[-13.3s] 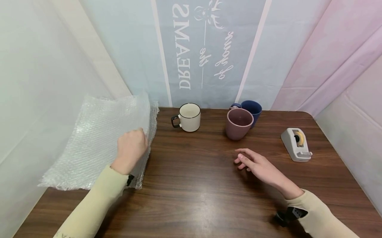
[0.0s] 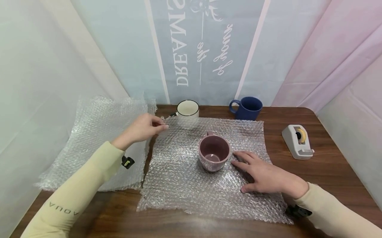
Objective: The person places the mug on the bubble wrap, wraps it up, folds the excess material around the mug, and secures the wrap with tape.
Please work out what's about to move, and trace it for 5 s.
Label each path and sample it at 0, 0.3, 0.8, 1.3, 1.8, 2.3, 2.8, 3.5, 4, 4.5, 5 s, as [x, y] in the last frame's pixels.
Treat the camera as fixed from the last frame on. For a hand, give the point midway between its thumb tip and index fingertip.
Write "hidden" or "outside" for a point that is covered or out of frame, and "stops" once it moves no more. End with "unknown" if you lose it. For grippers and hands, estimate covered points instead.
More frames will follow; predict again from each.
left hand: [169, 129] [176, 130] [200, 144] [207, 151] [208, 152] [203, 153] [207, 154] unknown
right hand: [239, 178] [239, 178] [237, 179] [238, 178] [238, 178] [239, 177] [238, 177] [272, 184] [266, 180] [258, 152] [236, 136]

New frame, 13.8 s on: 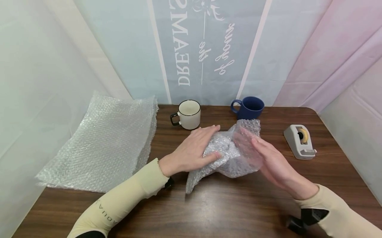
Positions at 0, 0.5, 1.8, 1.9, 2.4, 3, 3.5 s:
clear bubble wrap sheet: [221, 151] [216, 151] [211, 153] [211, 153] [215, 153] [217, 151] [219, 150]
left hand: [223, 141] [221, 141] [206, 137] [207, 138] [216, 146] [219, 148] [220, 149]
right hand: [250, 134] [230, 134] [207, 154] [209, 154] [219, 156] [222, 150] [229, 150]

